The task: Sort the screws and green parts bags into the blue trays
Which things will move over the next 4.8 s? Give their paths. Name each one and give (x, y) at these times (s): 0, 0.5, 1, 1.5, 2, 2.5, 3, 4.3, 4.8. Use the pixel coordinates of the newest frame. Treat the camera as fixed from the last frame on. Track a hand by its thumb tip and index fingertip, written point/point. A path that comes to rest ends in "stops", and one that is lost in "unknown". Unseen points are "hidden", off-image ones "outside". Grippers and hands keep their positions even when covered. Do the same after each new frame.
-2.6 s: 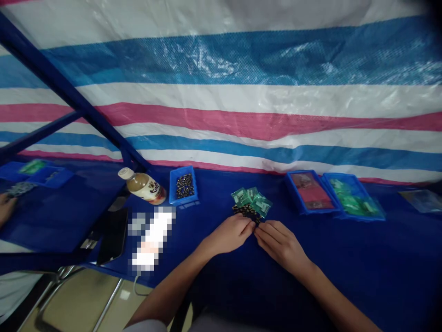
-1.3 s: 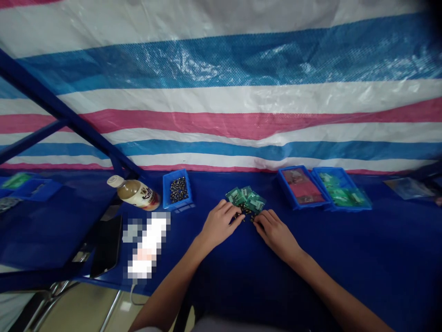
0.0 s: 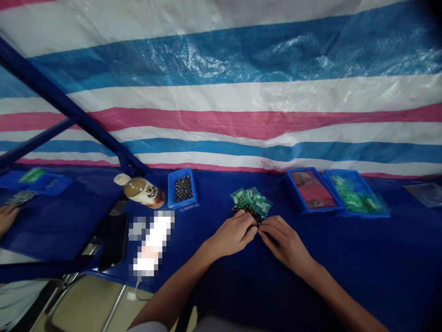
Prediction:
small black and brass screw: hidden hidden (233, 232) (236, 231) (243, 230) (250, 231) (251, 232) hidden hidden
left hand: (256, 229)/(256, 232) (255, 226)/(247, 239) (187, 186)/(182, 189) (237, 209)/(235, 212) (243, 233)/(243, 230) (247, 234)/(250, 231) (247, 230)/(249, 228) (234, 213)/(234, 213) (258, 234)/(256, 230)
right hand: (263, 235)/(256, 232) (263, 239)/(252, 233) (246, 245)/(236, 232) (245, 244)/(233, 235) (253, 240)/(240, 236) (256, 234)/(254, 235) (255, 238)/(254, 243) (259, 232)/(253, 233) (258, 232)/(253, 233)

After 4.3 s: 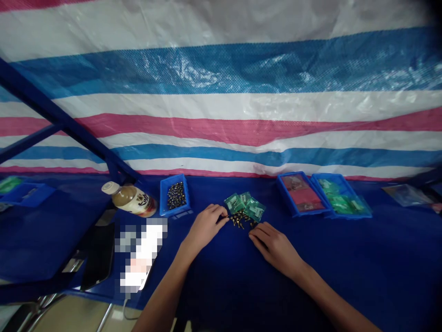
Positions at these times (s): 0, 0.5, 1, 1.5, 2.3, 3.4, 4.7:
left hand: (229, 219)/(228, 219) (252, 239)/(250, 235) (251, 240)/(249, 235) (203, 200)/(201, 199) (247, 229)/(252, 221) (252, 232)/(252, 228) (226, 219)/(221, 215)
right hand: (253, 237)/(248, 238) (253, 237)/(248, 238) (252, 237)/(251, 238) (256, 230)/(257, 230) (256, 229)/(254, 232) (256, 231)/(254, 234) (252, 235)/(243, 227)

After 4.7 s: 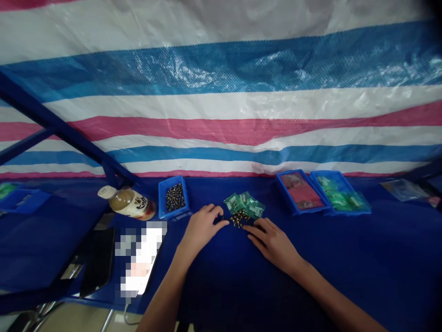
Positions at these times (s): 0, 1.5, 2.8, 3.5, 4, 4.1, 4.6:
left hand: (225, 220)/(221, 216) (252, 238)/(251, 236) (233, 219)/(235, 217) (256, 240)/(249, 235) (252, 235)/(250, 233) (251, 233)/(249, 232) (229, 214)/(226, 216)
right hand: (253, 235)/(243, 227) (254, 238)/(252, 238) (255, 236)/(251, 236) (254, 236)/(252, 243) (255, 236)/(249, 238) (255, 238)/(249, 237) (254, 235)/(247, 228)

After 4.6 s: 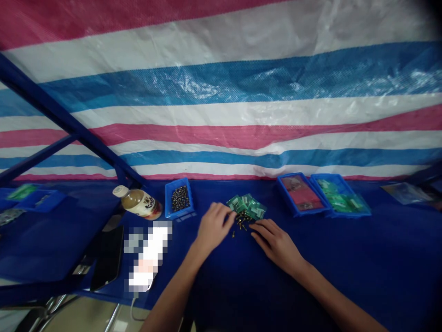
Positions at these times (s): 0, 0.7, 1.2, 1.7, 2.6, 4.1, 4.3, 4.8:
small black and brass screw: (233, 235) (233, 235) (242, 230) (250, 236) hidden hidden hidden hidden
small black and brass screw: hidden hidden hidden hidden hidden (252, 232) (253, 233) (237, 219)
left hand: (231, 213)/(229, 216) (239, 240)/(231, 230) (244, 233)/(241, 231) (251, 238)/(250, 237) (205, 200)/(203, 205) (253, 235)/(253, 232) (254, 236)/(253, 232) (235, 219)/(234, 219)
right hand: (256, 235)/(249, 227) (253, 237)/(243, 223) (254, 236)/(247, 226) (255, 237)/(253, 241) (256, 236)/(247, 229) (256, 233)/(255, 239) (256, 234)/(254, 238) (256, 238)/(249, 234)

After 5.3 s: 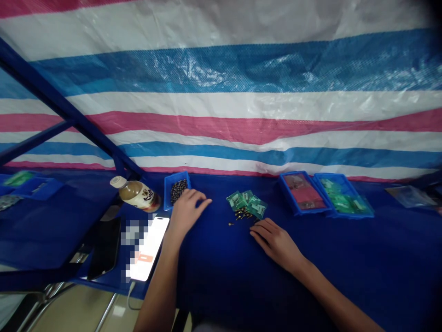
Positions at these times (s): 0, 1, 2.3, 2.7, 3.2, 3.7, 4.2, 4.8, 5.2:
small black and brass screw: (231, 224) (251, 232) stops
left hand: (211, 201)/(206, 201) (251, 235)/(249, 234) (250, 234)/(248, 236) (251, 232)/(249, 237) (252, 229)/(244, 245) (253, 231)/(255, 228) (252, 229)/(253, 232) (253, 232)/(254, 230) (251, 229)/(251, 233)
right hand: (254, 234)/(249, 232) (254, 234)/(247, 233) (254, 239)/(251, 242) (255, 237)/(253, 241) (255, 240)/(251, 242) (258, 234)/(255, 237) (257, 236)/(254, 240) (258, 237)/(254, 239) (256, 239)/(252, 242)

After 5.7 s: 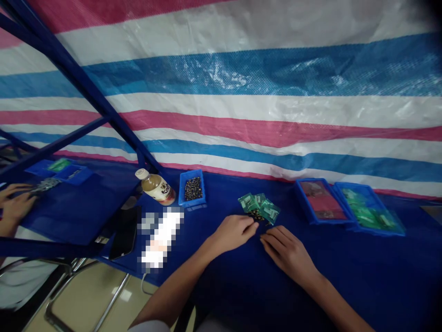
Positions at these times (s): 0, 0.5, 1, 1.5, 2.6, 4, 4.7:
left hand: (255, 222)/(248, 231) (217, 193)/(213, 191) (252, 223)/(252, 221) (264, 227)/(266, 227) (264, 234)/(263, 235) (241, 206)/(235, 211) (268, 236)/(266, 231)
right hand: (266, 242)/(260, 240) (267, 234)/(261, 228) (267, 235)/(261, 230) (266, 236)/(263, 235) (266, 239)/(265, 247) (272, 227)/(269, 227) (269, 231)/(266, 235)

